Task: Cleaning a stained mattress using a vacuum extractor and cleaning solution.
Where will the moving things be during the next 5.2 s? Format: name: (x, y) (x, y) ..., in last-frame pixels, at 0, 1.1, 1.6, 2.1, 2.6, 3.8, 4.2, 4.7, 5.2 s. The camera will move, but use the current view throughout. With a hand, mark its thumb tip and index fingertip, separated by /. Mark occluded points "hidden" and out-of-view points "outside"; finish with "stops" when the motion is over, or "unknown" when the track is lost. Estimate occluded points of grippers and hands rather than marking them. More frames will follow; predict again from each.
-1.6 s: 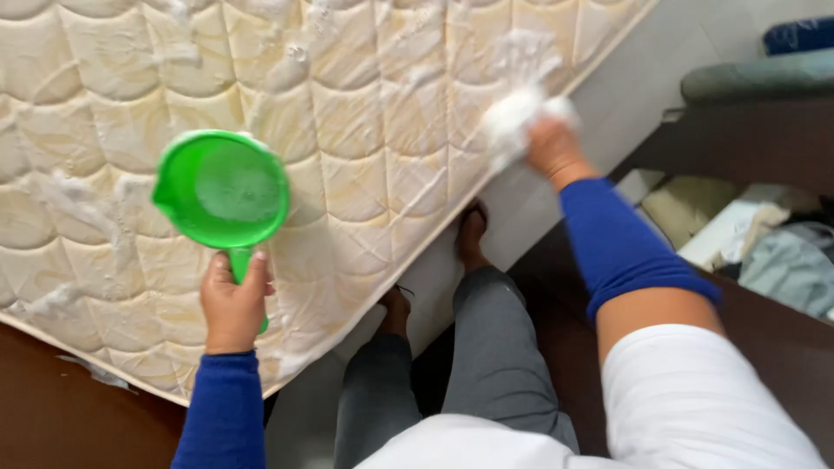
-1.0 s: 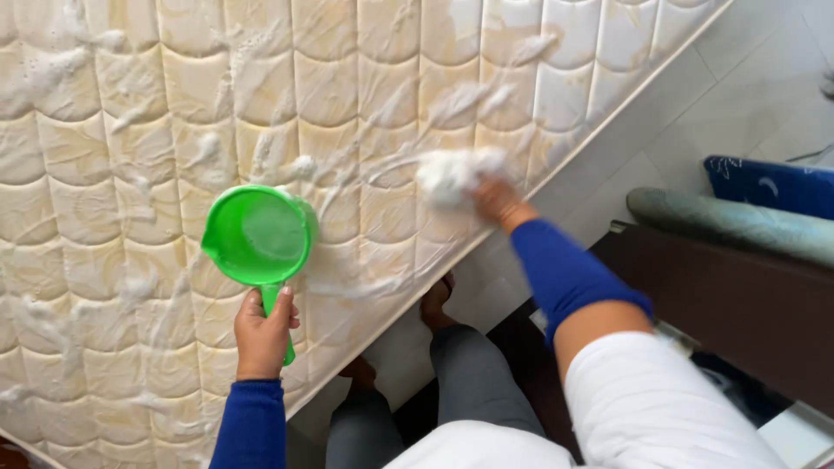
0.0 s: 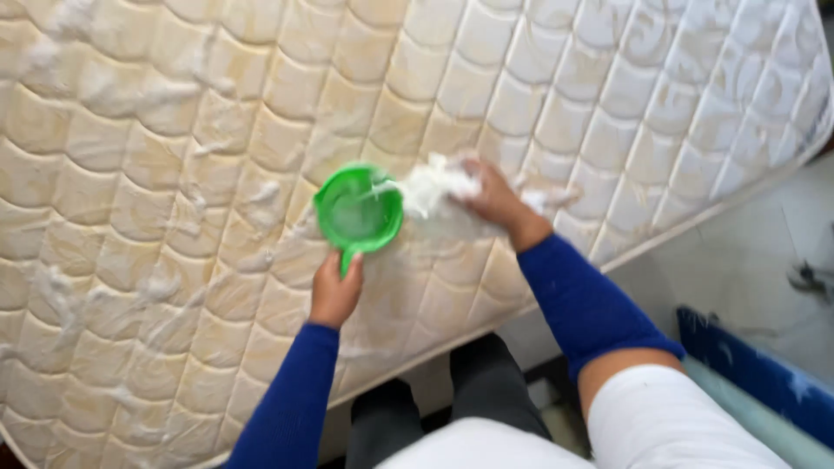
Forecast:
green plastic dipper: (358, 211) (403, 230) (476, 194) (474, 128) (482, 126) outside outside outside outside
white cleaning cloth: (435, 185) (394, 152) (474, 190) (466, 127) (475, 126) outside outside outside outside
left hand: (358, 255)/(355, 254) (413, 276)/(410, 278) (481, 239)/(474, 246) (499, 162)/(487, 171) (639, 198)/(630, 142) outside (749, 170)/(693, 135) (754, 132)/(689, 130) (735, 140)/(676, 128)
right hand: (449, 197)/(450, 170) (423, 171)/(431, 132) (527, 181)/(514, 192) (608, 56)/(609, 61) (649, 173)/(686, 114) outside outside outside outside

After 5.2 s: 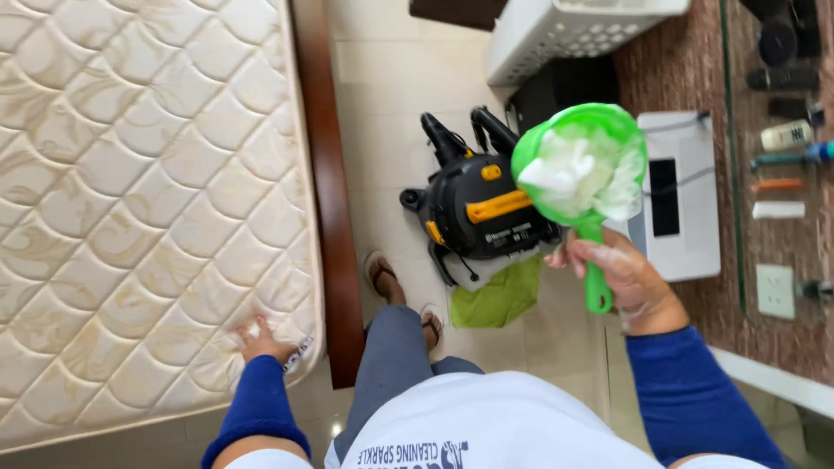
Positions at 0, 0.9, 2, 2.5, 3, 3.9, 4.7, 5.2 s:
green plastic dipper: (581, 167) outside outside outside outside outside hidden hidden
white cleaning cloth: (582, 171) outside outside outside outside outside hidden hidden
left hand: (300, 344)/(255, 314) (246, 80)/(220, 85) outside unknown
right hand: (581, 243)/(576, 257) outside outside outside outside outside outside (242, 61)/(216, 56)

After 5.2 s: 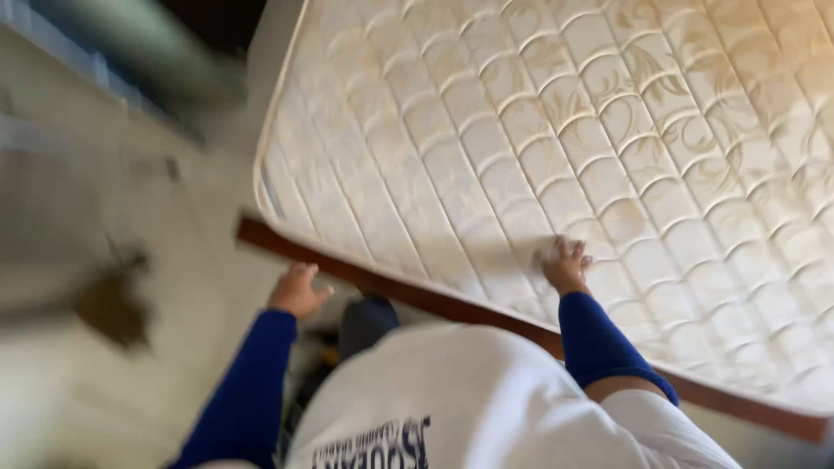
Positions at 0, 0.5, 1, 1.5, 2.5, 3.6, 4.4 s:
left hand: (329, 299)/(312, 276) (369, 218)/(381, 192) (337, 242)/(366, 232) (312, 427)/(330, 435) outside outside outside
right hand: (540, 262)/(553, 244) (497, 357)/(510, 363) outside outside outside outside outside

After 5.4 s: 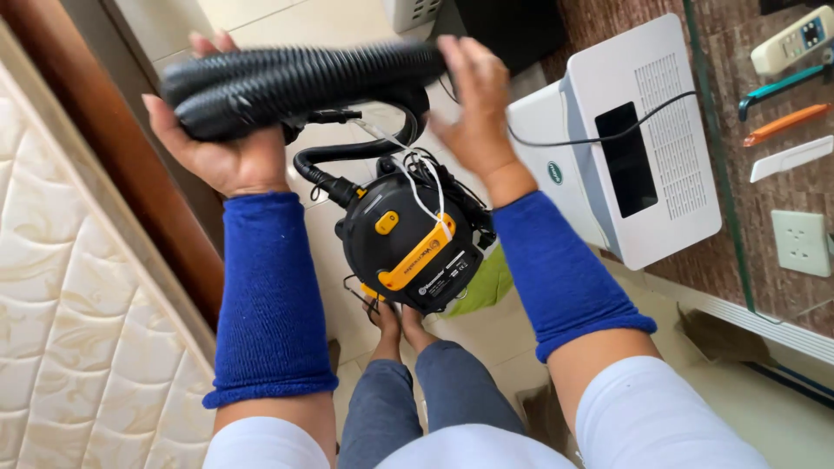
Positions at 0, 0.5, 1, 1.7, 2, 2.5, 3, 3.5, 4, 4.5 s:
black and yellow vacuum extractor: (409, 238) (409, 238) (409, 238) (409, 238) (409, 238) (403, 260) (401, 271) (398, 270) (394, 266) (391, 264)
black ribbed vacuum hose: (293, 85) (129, 130) (61, 196) outside (47, 180) (184, 185) stops
black power cord: (459, 195) (459, 195) (459, 195) (459, 195) (459, 195) (436, 203) (471, 193) (467, 197) (456, 201) (412, 171)
black cord strap: hidden hidden hidden hidden hidden hidden (436, 217) (433, 223) (435, 221) (464, 228)
left hand: (152, 106)/(189, 62) outside outside (21, 365)/outside (157, 316)/(131, 253) (382, 232)/(377, 198) (396, 209)/(360, 164) (434, 250)/(398, 211) (435, 247)/(397, 209) (422, 242)/(391, 206)
right hand: (422, 119)/(431, 48) (300, 63)/outside outside (518, 294)/(533, 279) (521, 336)/(531, 327) (476, 238)/(477, 198) (457, 247)/(462, 231) (446, 255)/(449, 247) (445, 252)/(447, 250) (414, 215)/(416, 223)

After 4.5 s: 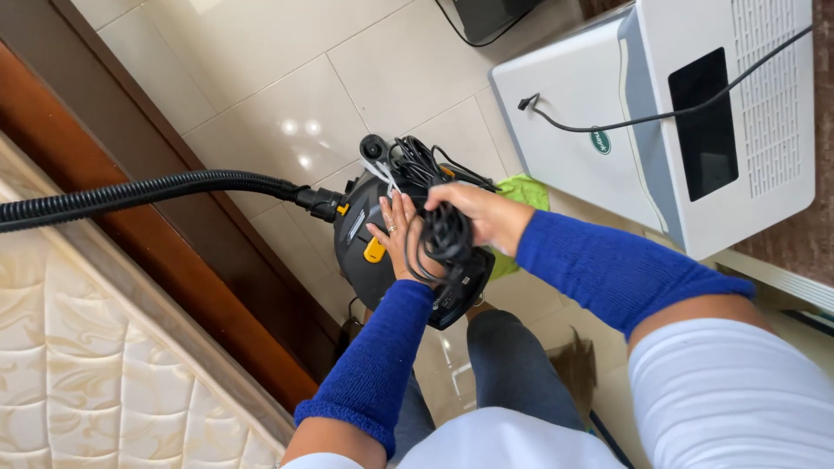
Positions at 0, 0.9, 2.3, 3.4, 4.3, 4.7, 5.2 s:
black and yellow vacuum extractor: (407, 254) (424, 239) stops
black power cord: (437, 208) hidden outside outside outside outside outside
black cord strap: (501, 226) (682, 318) outside hidden outside outside outside
left hand: (441, 232)/(401, 194) (605, 256)/(617, 238) outside (648, 460)/(622, 440) outside outside outside
right hand: (430, 205)/(433, 214) (669, 368)/(621, 320) outside outside/(644, 461) (591, 457)/(579, 439) outside outside

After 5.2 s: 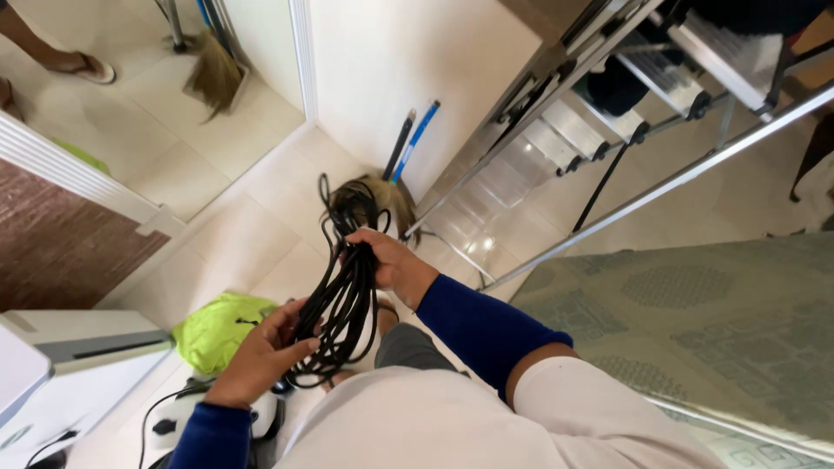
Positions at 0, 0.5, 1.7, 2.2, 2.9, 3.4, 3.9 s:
black power cord: (345, 287) (367, 288) (297, 256) (284, 255) (321, 239) (344, 234) (334, 233)
left hand: (316, 343)/(312, 303) (318, 307)/(315, 302) unknown
right hand: (349, 240)/(346, 244) (385, 253)/(383, 259) (339, 199)/(351, 211) unknown

